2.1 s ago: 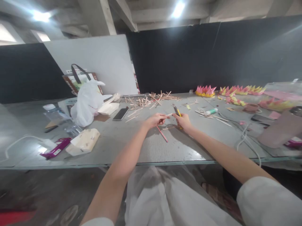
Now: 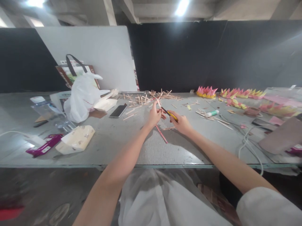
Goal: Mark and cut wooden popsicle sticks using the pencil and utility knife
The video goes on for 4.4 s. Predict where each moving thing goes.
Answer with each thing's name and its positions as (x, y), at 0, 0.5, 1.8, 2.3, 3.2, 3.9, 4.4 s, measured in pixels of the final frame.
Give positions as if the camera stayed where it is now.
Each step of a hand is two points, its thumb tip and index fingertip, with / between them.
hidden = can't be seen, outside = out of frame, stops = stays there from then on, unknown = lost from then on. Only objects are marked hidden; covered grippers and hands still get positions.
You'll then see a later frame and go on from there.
left hand: (164, 107)/(161, 101) (164, 109)/(162, 103) (163, 110)/(162, 102) (163, 114)/(163, 104) (165, 110)/(164, 101) stops

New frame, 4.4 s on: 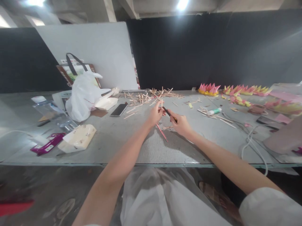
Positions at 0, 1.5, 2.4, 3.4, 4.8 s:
wooden popsicle stick: (162, 104) (162, 108) (161, 111) (161, 111) (160, 106)
left hand: (165, 108)/(165, 102) (165, 112)/(165, 106) (167, 115)/(164, 111) (165, 116)/(164, 110) (166, 109)/(163, 104)
right hand: (172, 118)/(167, 110) (171, 116)/(166, 116) (170, 115)/(168, 118) (169, 116)/(166, 120) (170, 119)/(166, 112)

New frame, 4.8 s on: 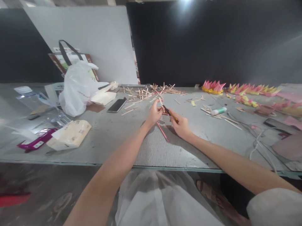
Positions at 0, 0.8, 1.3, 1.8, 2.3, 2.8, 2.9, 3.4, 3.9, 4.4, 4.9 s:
yellow and black utility knife: (171, 115) (171, 115) (171, 115) (170, 113) (169, 111) (169, 112) (169, 111) (168, 113) (166, 110) (166, 100) (165, 100)
wooden popsicle stick: (161, 103) (161, 104) (162, 105) (161, 108) (161, 108) (162, 108) (162, 108) (161, 108) (157, 105) (157, 94) (156, 95)
left hand: (167, 107)/(164, 101) (167, 107)/(164, 101) (166, 111)/(166, 105) (165, 113)/(164, 108) (166, 114)/(164, 108) (165, 114)/(165, 108) (165, 114)/(165, 108) (165, 113)/(164, 108) (160, 110)/(159, 104) (161, 97)/(159, 94) (160, 96)/(158, 96)
right hand: (172, 118)/(167, 110) (172, 118)/(167, 110) (172, 117)/(166, 113) (170, 117)/(165, 118) (170, 113)/(166, 115) (171, 115)/(166, 117) (170, 113)/(165, 115) (170, 115)/(166, 118) (167, 111)/(162, 109) (166, 101)/(163, 98) (167, 100)/(165, 100)

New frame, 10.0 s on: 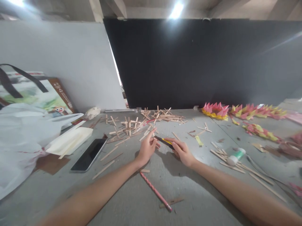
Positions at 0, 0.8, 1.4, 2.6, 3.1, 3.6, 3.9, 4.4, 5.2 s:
yellow and black utility knife: (168, 143) (167, 142) (170, 137) (164, 139) stops
left hand: (158, 138)/(156, 128) (157, 138)/(156, 128) (157, 136)/(153, 127) (159, 139)/(154, 135) (159, 139)/(154, 139) stops
right hand: (172, 142)/(165, 140) (173, 143)/(167, 139) (173, 143)/(168, 134) (171, 145)/(165, 137) stops

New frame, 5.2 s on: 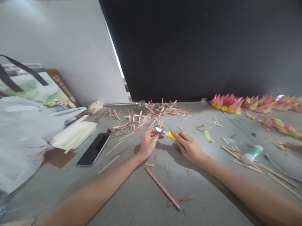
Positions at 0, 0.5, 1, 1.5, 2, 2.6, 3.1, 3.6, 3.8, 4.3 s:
yellow and black utility knife: (170, 134) (169, 135) (170, 134) (170, 134) (175, 129) (172, 135) (172, 136) (171, 136) (171, 136) (170, 139)
left hand: (163, 131)/(161, 133) (163, 134)/(162, 136) (160, 131)/(159, 133) (162, 133)/(160, 135) (160, 128)/(156, 129) (161, 129)/(157, 127) (162, 130)/(157, 126) (162, 130)/(157, 127) (162, 131)/(157, 127) (163, 132)/(160, 126)
right hand: (177, 142)/(171, 131) (178, 143)/(171, 131) (178, 142)/(171, 130) (177, 142)/(171, 130) (181, 138)/(177, 126) (179, 142)/(173, 135) (179, 142)/(172, 136) (178, 142)/(172, 136) (179, 142)/(173, 134) (177, 147)/(169, 136)

